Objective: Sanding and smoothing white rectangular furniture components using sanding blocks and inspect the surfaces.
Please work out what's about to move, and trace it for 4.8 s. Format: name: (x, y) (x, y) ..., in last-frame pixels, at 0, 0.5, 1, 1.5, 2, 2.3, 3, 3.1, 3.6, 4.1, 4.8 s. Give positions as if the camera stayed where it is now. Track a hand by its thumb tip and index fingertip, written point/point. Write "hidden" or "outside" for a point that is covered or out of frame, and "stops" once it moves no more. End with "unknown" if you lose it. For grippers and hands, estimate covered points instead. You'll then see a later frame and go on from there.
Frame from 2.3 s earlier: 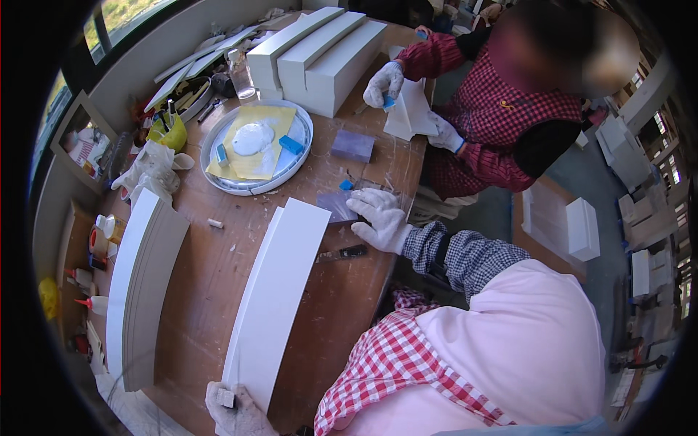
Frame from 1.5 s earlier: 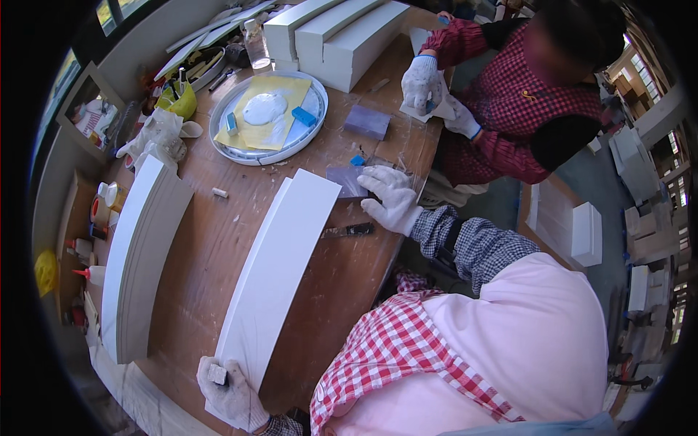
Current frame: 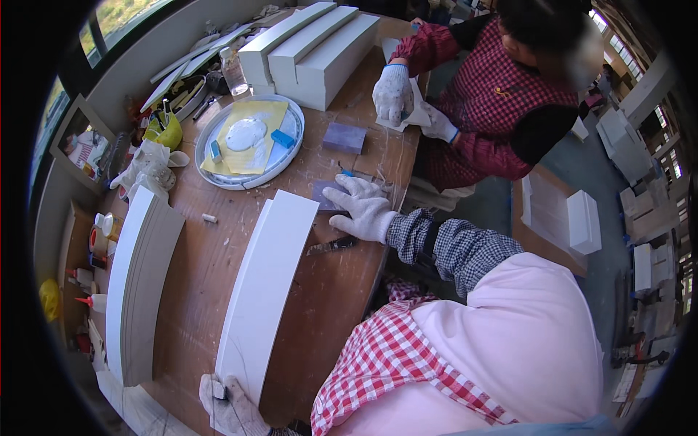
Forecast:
small blue block with white tip: (219, 390) (220, 390) (284, 370) (287, 354) (222, 290) (219, 263) (238, 248) (238, 249) (238, 252) (313, 127) (240, 219)
purple sanding block: (329, 196) (317, 187) stops
long white panel: (265, 292) (263, 292) (263, 302) (263, 302) (261, 311) (256, 315) (247, 345) (245, 346) (246, 345) (250, 340) (181, 426)
left hand: (228, 379)/(222, 384) (226, 378)/(223, 386) (309, 351)/(259, 333) (316, 334)/(261, 313) (301, 323)/(252, 298) (280, 357)/(228, 346) (302, 327)/(245, 322) (300, 334)/(245, 327) (275, 428)/outside (259, 400)/(212, 387) outside
right hand: (335, 222)/(331, 190) (329, 204)/(319, 177) (278, 348)/(273, 353) (287, 337)/(273, 346) (233, 278)/(226, 281) (226, 244)/(224, 258) (242, 221)/(228, 246) (240, 223)/(231, 247) (243, 232)/(227, 252) (329, 120)/(303, 135) (244, 203)/(243, 215)

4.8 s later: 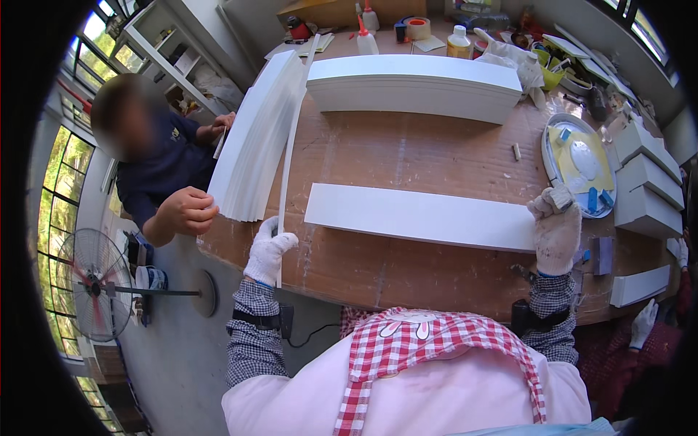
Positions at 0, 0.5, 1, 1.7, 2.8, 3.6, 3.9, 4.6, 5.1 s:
small blue block with white tip: (560, 198) (555, 200) (554, 203) (558, 193) (560, 190) (397, 235) (273, 216) (290, 219) (293, 220)
purple sanding block: (576, 250) (576, 250) (576, 250) (576, 250) (576, 250) (576, 250) (569, 239) (330, 186) (456, 205)
long white panel: (291, 147) (281, 82) (265, 93) (260, 111) (260, 111) hidden hidden hidden hidden
long white panel: (425, 217) (425, 217) (425, 217) (425, 217) (425, 217) (425, 217) (425, 217) (427, 215) (407, 214)
left hand: (292, 237)/(285, 219) (273, 162)/(243, 145) (257, 156)/(229, 152) (307, 125)/(311, 116) (335, 133)/(323, 121) (423, 241)/(428, 215) (293, 211)/(287, 200) (307, 214)/(309, 206) (310, 216)/(310, 207)
right hand: (576, 201)/(561, 199) (571, 209)/(552, 189) (571, 213)/(553, 189) (576, 198)/(557, 179) (580, 199)/(558, 177) (529, 252)/(534, 224) (562, 260)/(575, 233) (349, 204)/(346, 180) (459, 224)/(467, 191)

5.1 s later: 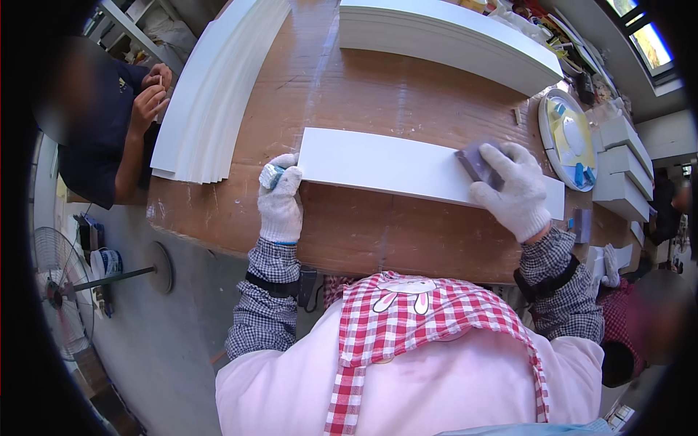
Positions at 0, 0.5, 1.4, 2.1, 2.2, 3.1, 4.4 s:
small blue block with white tip: (270, 175) (229, 205) (313, 169) (291, 172) (263, 174) (270, 193) (279, 180)
purple sanding block: (481, 163) (382, 176) (547, 182) (565, 219) (556, 227) stops
long white panel: (431, 170) (434, 176) (457, 173) (482, 177) (472, 174) (437, 170) (439, 171)
left hand: (292, 170)/(291, 159) (239, 192)/(243, 185) (330, 166)/(322, 148) (313, 163)/(304, 142) (289, 165)/(274, 144) (274, 192)/(260, 170) (285, 185)/(268, 163)
right hand: (480, 184)/(488, 150) (385, 197)/(365, 168) (537, 199)/(552, 180) (561, 227)/(574, 220) (563, 220)/(577, 212) (453, 195)/(461, 158) (454, 196)/(461, 159)

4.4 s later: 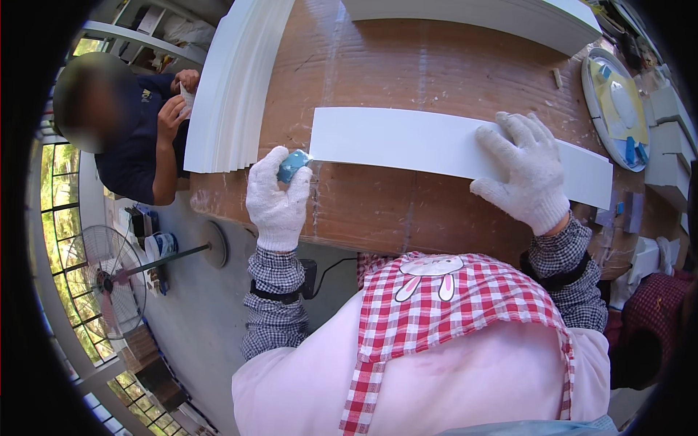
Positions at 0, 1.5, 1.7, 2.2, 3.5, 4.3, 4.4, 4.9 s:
small blue block with white tip: (292, 166) (296, 107) (292, 91) (464, 165) (612, 179) (608, 204) (609, 194) (624, 137)
long white panel: (464, 146) (463, 147) (466, 148) (567, 167) (502, 149) stops
left hand: (299, 171)/(279, 151) (303, 114)/(290, 95) (298, 90)/(287, 73) (449, 177)/(462, 81) (436, 172)/(455, 112) (436, 170)/(454, 113) (437, 172)/(454, 114) (438, 172)/(453, 104)
right hand: (482, 174)/(488, 131) (481, 177)/(487, 132) (480, 177)/(486, 134) (463, 202)/(469, 133) (620, 182)/(617, 172) (617, 212)/(620, 200) (616, 197)/(617, 186) (633, 142)/(630, 130)

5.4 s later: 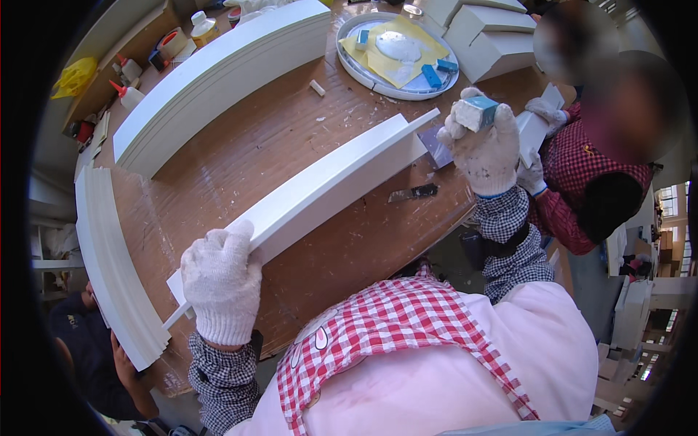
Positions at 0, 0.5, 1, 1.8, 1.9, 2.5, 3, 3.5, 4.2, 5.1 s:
small blue block with white tip: (477, 112) (340, 233) (236, 250) (245, 249) (245, 248) (246, 255) (265, 307) (284, 307) (169, 329) (153, 267)
purple sanding block: (437, 147) (437, 147) (439, 140) (324, 184) (408, 119) (469, 125) (204, 238) (218, 227) (296, 186) (195, 284)
long white panel: (305, 201) (302, 207) (317, 190) (289, 212) (293, 205) (289, 211) (262, 242) (225, 260) (219, 262) (277, 212)
left hand: (250, 255)/(242, 225) (328, 274)/(281, 212) (248, 245)/(233, 221) (256, 239)/(239, 223) (256, 239)/(239, 223) (256, 246)/(238, 229) (264, 286)/(246, 277) (283, 281)/(270, 272) (177, 306)/(164, 300) (169, 260)/(173, 260)
right hand: (504, 108)/(462, 93) (358, 202)/(319, 215) (441, 142)/(456, 119) (340, 207)/(330, 169) (393, 148)/(399, 112) (460, 149)/(470, 116) (223, 251)/(199, 234) (232, 240)/(205, 232) (330, 200)/(284, 182) (219, 293)/(195, 277)

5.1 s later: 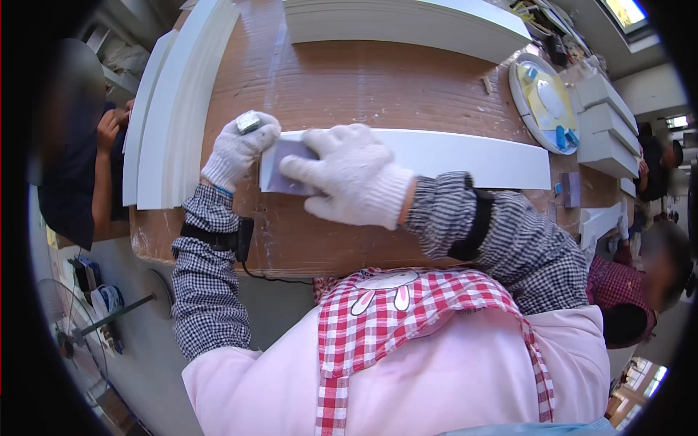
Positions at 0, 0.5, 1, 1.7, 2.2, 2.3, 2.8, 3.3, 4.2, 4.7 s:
small blue block with white tip: (249, 122) (246, 138) (443, 208) (483, 113) (471, 110) (466, 108) (470, 108) (466, 105) (474, 107) (477, 170)
purple sanding block: (291, 167) (570, 186) (537, 195) (533, 199) (533, 198) (534, 197) (534, 198) (534, 196) (538, 196) (540, 195)
long white panel: (414, 158) (409, 159) (446, 164) (441, 169) stops
left hand: (274, 127)/(275, 130) (272, 139)/(267, 125) (447, 223)/(457, 200) (483, 120)/(501, 116) (474, 114)/(491, 112) (471, 112)/(487, 110) (476, 110)/(490, 110) (474, 109)/(489, 108) (488, 119)/(496, 112) (499, 200)/(497, 172)
right hand: (324, 190)/(306, 158) (564, 195)/(578, 184) (526, 209)/(546, 196) (519, 211)/(538, 199) stops

